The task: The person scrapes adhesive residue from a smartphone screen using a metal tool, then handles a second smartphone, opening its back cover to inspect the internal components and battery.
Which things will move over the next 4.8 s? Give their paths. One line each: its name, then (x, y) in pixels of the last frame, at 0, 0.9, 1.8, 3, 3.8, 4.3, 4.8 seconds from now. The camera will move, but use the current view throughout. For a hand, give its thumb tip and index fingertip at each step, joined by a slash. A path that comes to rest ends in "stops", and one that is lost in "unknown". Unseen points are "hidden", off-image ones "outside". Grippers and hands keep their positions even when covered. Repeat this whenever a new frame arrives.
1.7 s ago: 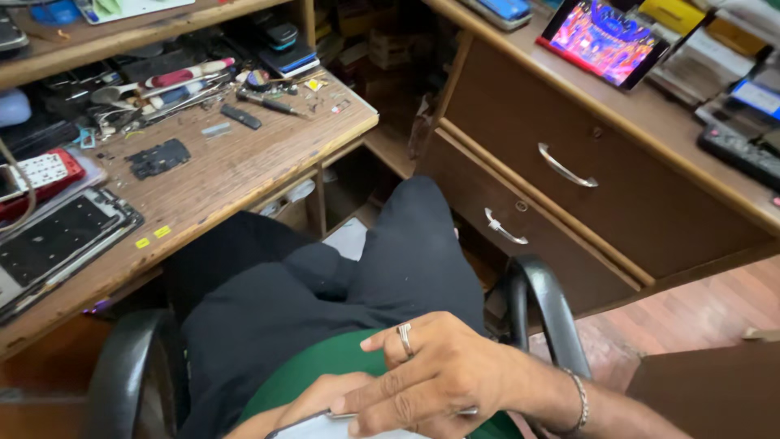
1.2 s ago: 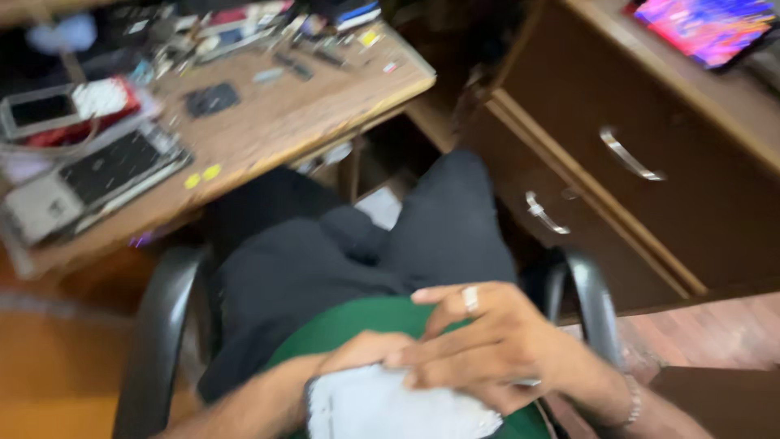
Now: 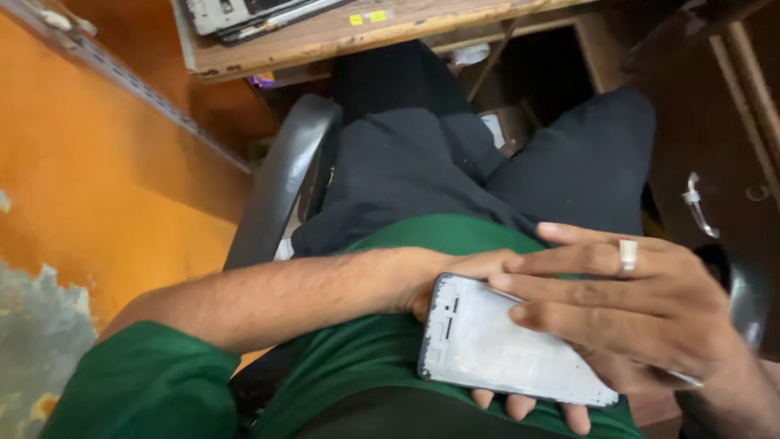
silver smartphone frame with black rim: (518, 345) (519, 339) (516, 341) (536, 358) (500, 356) (455, 328) (447, 327)
curved metal tweezers: (664, 370) (660, 352) (628, 342) (709, 367) (645, 292) (623, 307) (620, 313)
left hand: (533, 282)/(550, 329) (525, 261)/(533, 310) (540, 298)/(561, 362) (578, 299)/(599, 389) (549, 284)/(576, 373) (480, 281)/(492, 307) (458, 288)/(475, 291)
right hand: (565, 365)/(528, 300) (588, 326)/(596, 325) (606, 348)/(554, 296) (664, 356)/(653, 337) (579, 325)/(594, 305) (593, 351)/(620, 348) (571, 364)/(602, 338)

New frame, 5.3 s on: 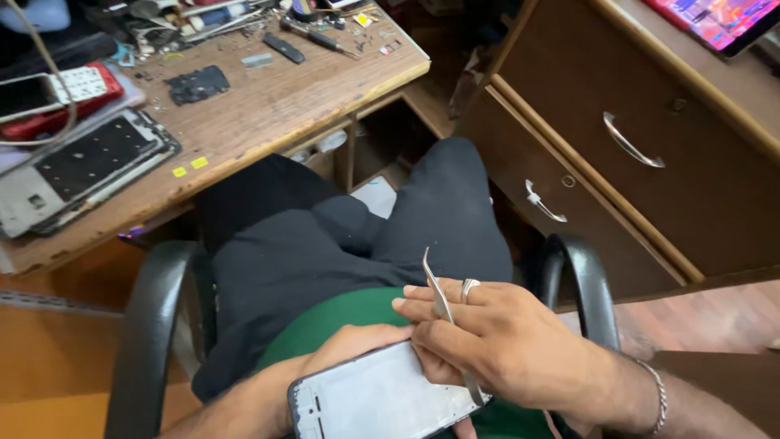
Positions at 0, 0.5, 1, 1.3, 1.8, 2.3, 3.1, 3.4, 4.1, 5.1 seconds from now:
silver smartphone frame with black rim: (384, 395) (382, 379) (396, 372) (417, 377) (410, 372) (419, 359) (413, 354) (405, 367) (420, 366) (410, 365)
curved metal tweezers: (450, 323) (456, 317) (504, 274) (579, 232) (576, 231) (554, 300) (484, 280) (411, 293) (428, 295) (429, 287)
left hand: (413, 352)/(444, 377) (403, 324)/(423, 343) (410, 318)/(439, 345) (426, 295)/(480, 361) (416, 290)/(466, 353) (416, 292)/(462, 349) (420, 287)/(459, 357) (414, 297)/(455, 355) (429, 298)/(432, 331) (425, 295)/(464, 353)
right hand: (433, 368)/(426, 331) (447, 362)/(445, 334) (478, 308)/(470, 289) (571, 223)/(547, 243) (514, 247)/(526, 241) (493, 269)/(485, 264) (447, 342)/(430, 320) (372, 343)/(367, 318) (390, 336)/(391, 316) (390, 353)/(390, 313)

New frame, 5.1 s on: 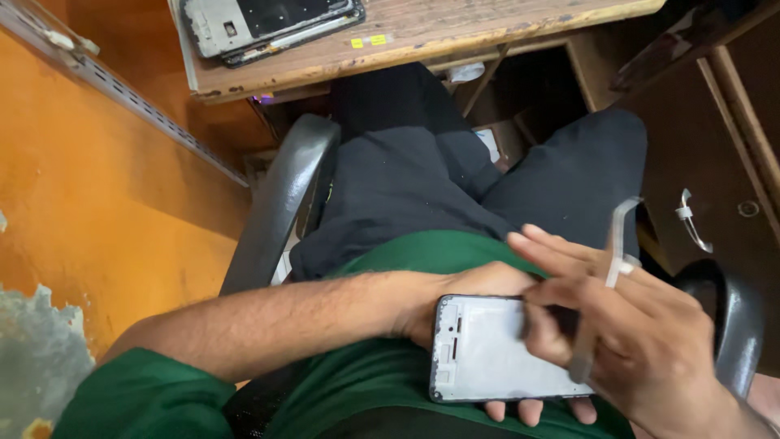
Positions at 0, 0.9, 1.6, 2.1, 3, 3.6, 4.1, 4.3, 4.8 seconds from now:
silver smartphone frame with black rim: (514, 349) (517, 349) (511, 344) (514, 346) (510, 310) (500, 325) (492, 304) (493, 295) (513, 324)
curved metal tweezers: (606, 287) (628, 357) (591, 349) (623, 352) (716, 342) (765, 336) (657, 322) (630, 318) outside
left hand: (564, 287)/(583, 366) (556, 288)/(577, 374) (557, 288)/(575, 371) (554, 293)/(574, 373) (534, 239)/(587, 309) (531, 254)/(591, 331) (512, 240)/(572, 298) (496, 241)/(550, 287) (534, 239)/(599, 283)
right hand: (521, 335)/(540, 294) (599, 372)/(588, 326) (564, 340)/(560, 310) (642, 351)/(592, 307) (621, 308)/(605, 321) (697, 310)/(690, 291) (595, 288)/(604, 256) (591, 280)/(603, 256) outside

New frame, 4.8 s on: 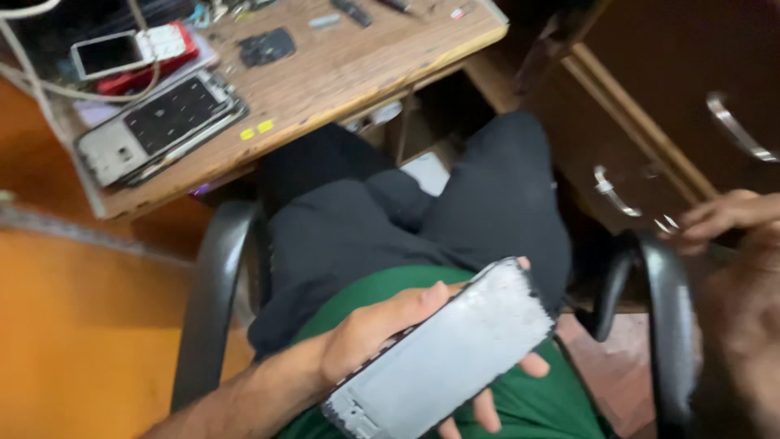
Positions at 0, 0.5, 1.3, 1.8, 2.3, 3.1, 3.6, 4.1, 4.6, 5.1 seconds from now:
silver smartphone frame with black rim: (441, 360) (425, 330) (420, 336) (405, 334) (425, 278) (424, 255) (428, 255) (430, 257) (429, 259) (437, 265)
curved metal tweezers: (673, 226) (678, 245) (651, 334) (755, 187) (640, 262) (469, 374) (465, 366) (449, 361) (466, 358) (470, 353)
left hand: (434, 280)/(508, 297) (417, 250)/(494, 293) (414, 254)/(491, 294) (399, 254)/(486, 286) (397, 221)/(466, 226) (383, 211)/(456, 214) (389, 211)/(459, 215) (392, 211)/(456, 221) (394, 216)/(454, 228) (405, 218)/(470, 235)
right hand: (757, 236)/(696, 234) (633, 217)/(632, 207) (582, 248)/(591, 258) (732, 152)/(684, 148) (569, 242)/(552, 232) (434, 369)/(415, 345) (425, 361)/(410, 341) (479, 243)/(492, 245) (478, 265)/(490, 284) (501, 266)/(517, 324)

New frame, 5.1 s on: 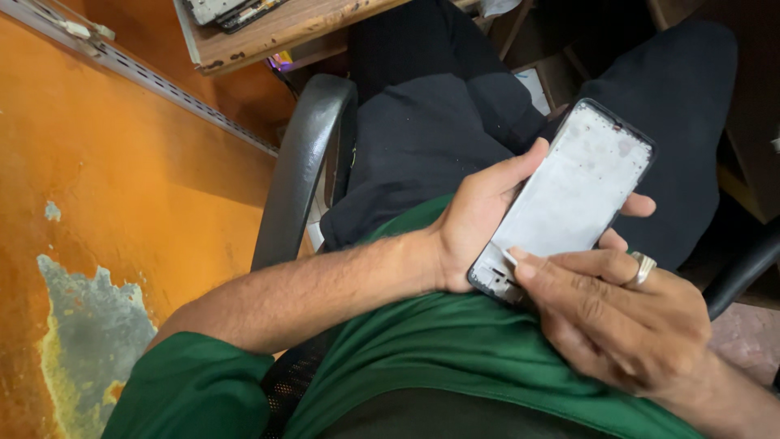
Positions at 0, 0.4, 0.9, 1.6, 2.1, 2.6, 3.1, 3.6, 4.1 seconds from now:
silver smartphone frame with black rim: (562, 205) (566, 207) (568, 211) (567, 216) (566, 216) (572, 225) (571, 236) (567, 241) (564, 243)
curved metal tweezers: (567, 313) (580, 345) (583, 343) (597, 354) (549, 334) (536, 265) (657, 198) (724, 184) hidden
left hand: (537, 137)/(621, 176) (546, 138)/(621, 179) (551, 140)/(629, 179) (552, 145)/(626, 187) (552, 145)/(629, 195) (557, 157)/(641, 203) (562, 165)/(631, 229) (564, 171)/(633, 243) (561, 176)/(623, 247)
right hand: (643, 225)/(645, 299) (636, 248)/(630, 351) (647, 224)/(667, 285) (647, 217)/(671, 282) (618, 237)/(622, 275) (513, 255)/(526, 225) (651, 222)/(638, 194) (676, 223)/(676, 195) (685, 216)/(681, 190)

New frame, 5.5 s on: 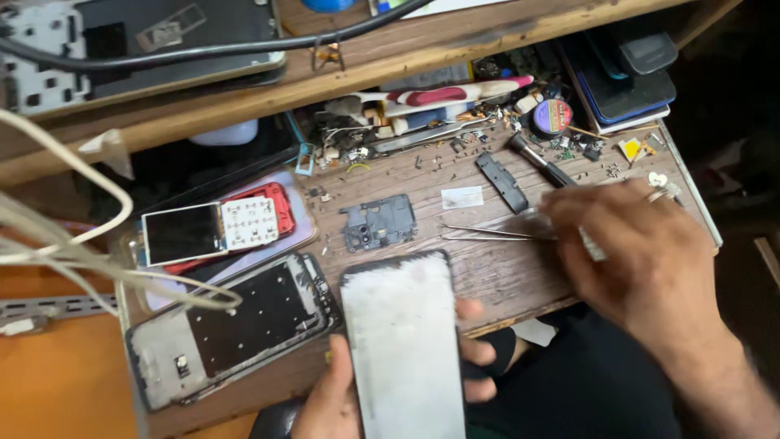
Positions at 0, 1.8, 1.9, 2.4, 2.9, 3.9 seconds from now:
silver smartphone frame with black rim: (405, 366) (353, 276) (373, 344) (436, 394) (427, 376) (366, 328)
narrow black phone speaker module: (501, 182) (482, 183) (501, 189) (364, 214) (354, 192) (366, 181)
black plastic motherboard cover: (379, 223) (379, 223) (379, 223) (379, 223) (336, 211) (361, 197)
left hand: (328, 325)/(433, 270) (274, 297)/(368, 249) (306, 326)/(398, 282) (350, 372)/(485, 336) (339, 356)/(476, 333) (294, 329)/(367, 255)
right hand: (555, 234)/(540, 210) (503, 218)/(510, 203) (516, 214)/(521, 198) (415, 213)/(386, 198) (363, 233)/(360, 203) (394, 437)/(420, 307)

